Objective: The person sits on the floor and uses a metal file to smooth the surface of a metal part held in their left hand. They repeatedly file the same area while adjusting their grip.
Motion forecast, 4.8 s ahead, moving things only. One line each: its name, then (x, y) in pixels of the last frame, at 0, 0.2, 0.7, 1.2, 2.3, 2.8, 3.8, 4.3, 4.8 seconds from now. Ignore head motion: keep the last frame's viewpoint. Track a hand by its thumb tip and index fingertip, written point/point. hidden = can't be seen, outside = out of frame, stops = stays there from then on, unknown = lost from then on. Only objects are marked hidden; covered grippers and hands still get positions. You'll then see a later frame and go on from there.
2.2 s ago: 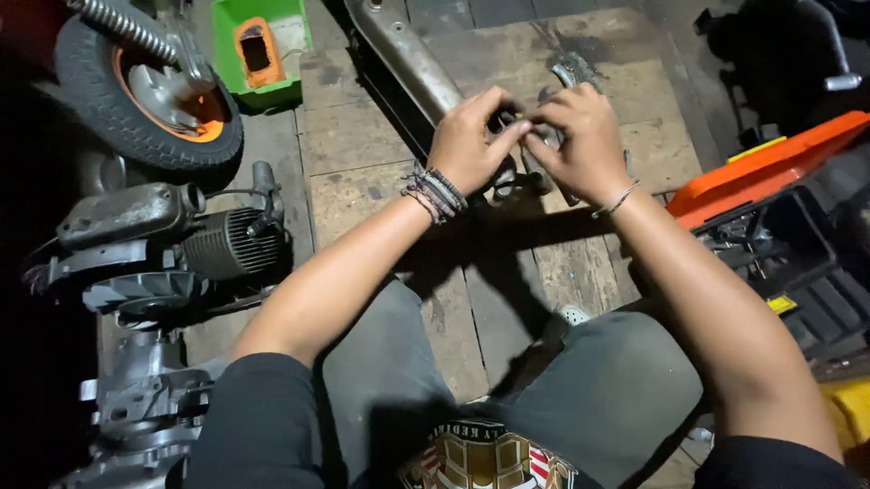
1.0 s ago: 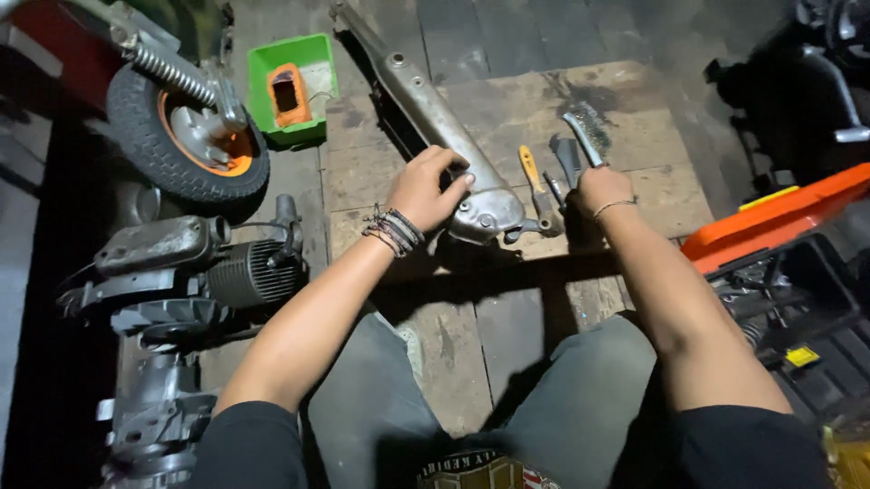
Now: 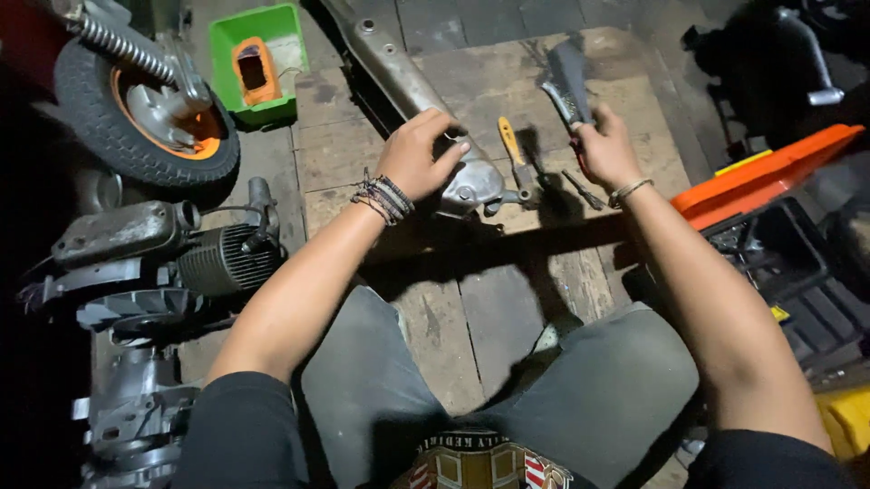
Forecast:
gray flat file (folded abrasive strip): (572, 82) (540, 127) (537, 221) (522, 193) (519, 219) (500, 199) (508, 214) (508, 204) (503, 194)
left hand: (464, 148)/(460, 133) (486, 176)/(472, 155) (486, 204)/(483, 176) (487, 202)/(481, 174) (485, 202)/(481, 177) (473, 205)/(477, 177) (474, 202)/(472, 184) stops
right hand: (576, 128)/(573, 122) (562, 167)/(552, 149) (551, 224)/(529, 187) (519, 234)/(515, 192) (505, 262)/(513, 211) (500, 245)/(516, 216) (499, 266)/(513, 233) (498, 256)/(513, 225) (500, 238)/(515, 208)

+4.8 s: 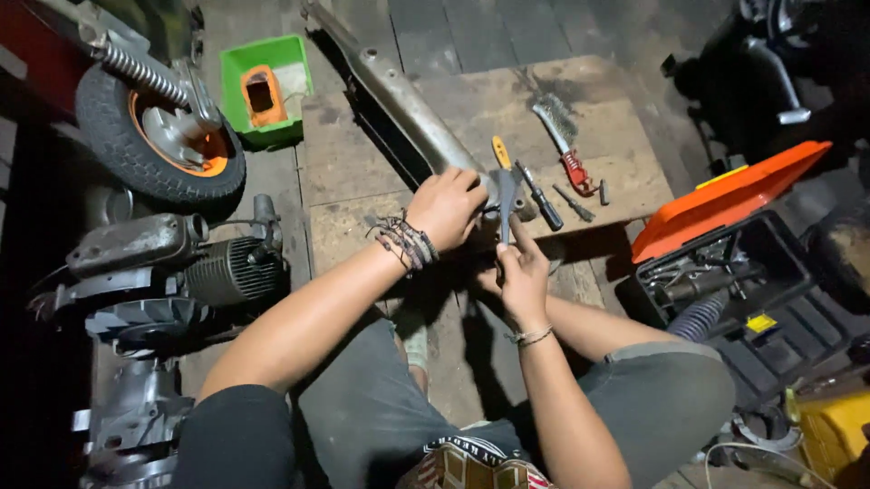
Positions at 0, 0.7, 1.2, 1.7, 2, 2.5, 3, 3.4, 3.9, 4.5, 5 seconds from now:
gray flat file (folded abrasive strip): (506, 200) (507, 209) (504, 201) (507, 217) (505, 211) (506, 222) (506, 210) (504, 209) (506, 212) (504, 212) (504, 205)
right hand: (502, 248)/(515, 219) (500, 257)/(515, 231) (503, 244)/(516, 221) (499, 267)/(514, 234) (498, 263)/(515, 234) (500, 270)/(516, 237) (499, 258)/(514, 231) (498, 255)/(512, 230) (496, 260)/(510, 230) (493, 259)/(509, 230) (500, 255)/(514, 222)

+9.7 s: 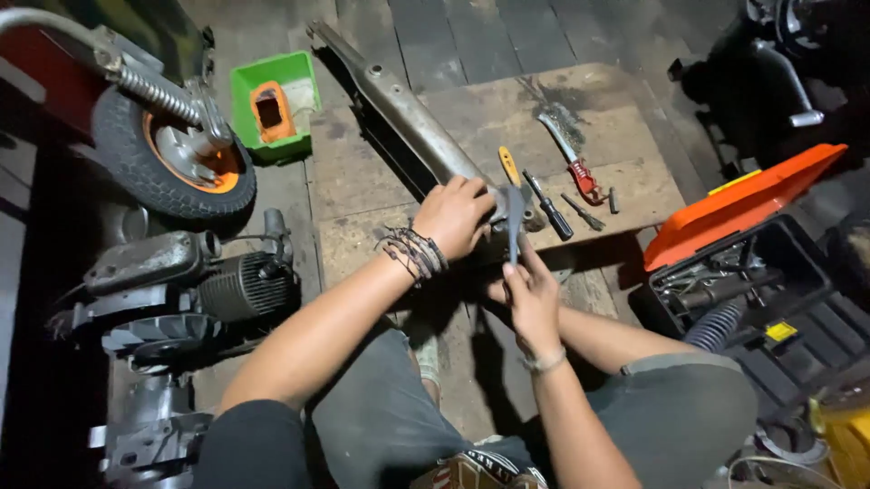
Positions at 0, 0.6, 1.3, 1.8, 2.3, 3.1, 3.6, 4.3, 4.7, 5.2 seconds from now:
right hand: (504, 262)/(520, 231) (508, 271)/(524, 244) (507, 282)/(522, 253) (507, 272)/(525, 244) (510, 273)/(525, 244) (508, 283)/(521, 250) (508, 283)/(525, 248) (505, 275)/(522, 245) (503, 285)/(521, 253) (507, 269)/(524, 240)

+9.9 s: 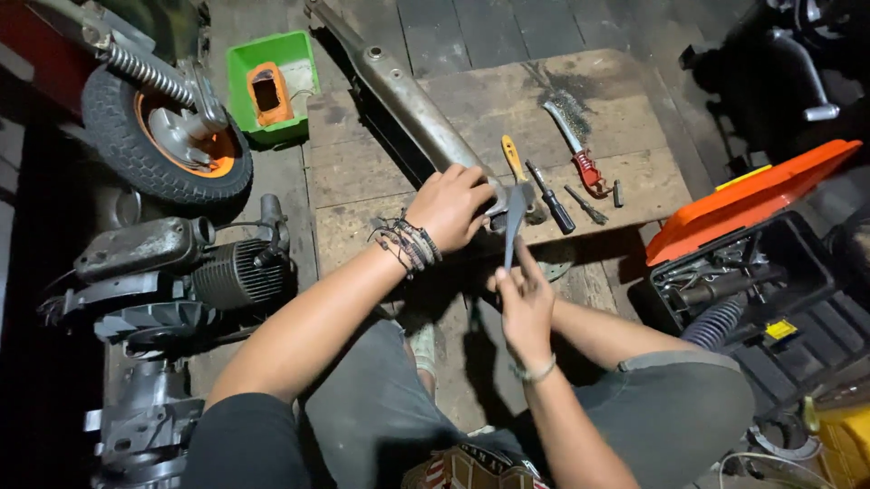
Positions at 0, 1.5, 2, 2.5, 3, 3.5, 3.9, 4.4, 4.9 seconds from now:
right hand: (501, 273)/(519, 245) (494, 252)/(519, 227) (489, 267)/(514, 237) (488, 274)/(513, 246) (495, 258)/(518, 229) (496, 260)/(519, 231) (496, 266)/(518, 235) (507, 273)/(528, 237) (514, 285)/(530, 254)

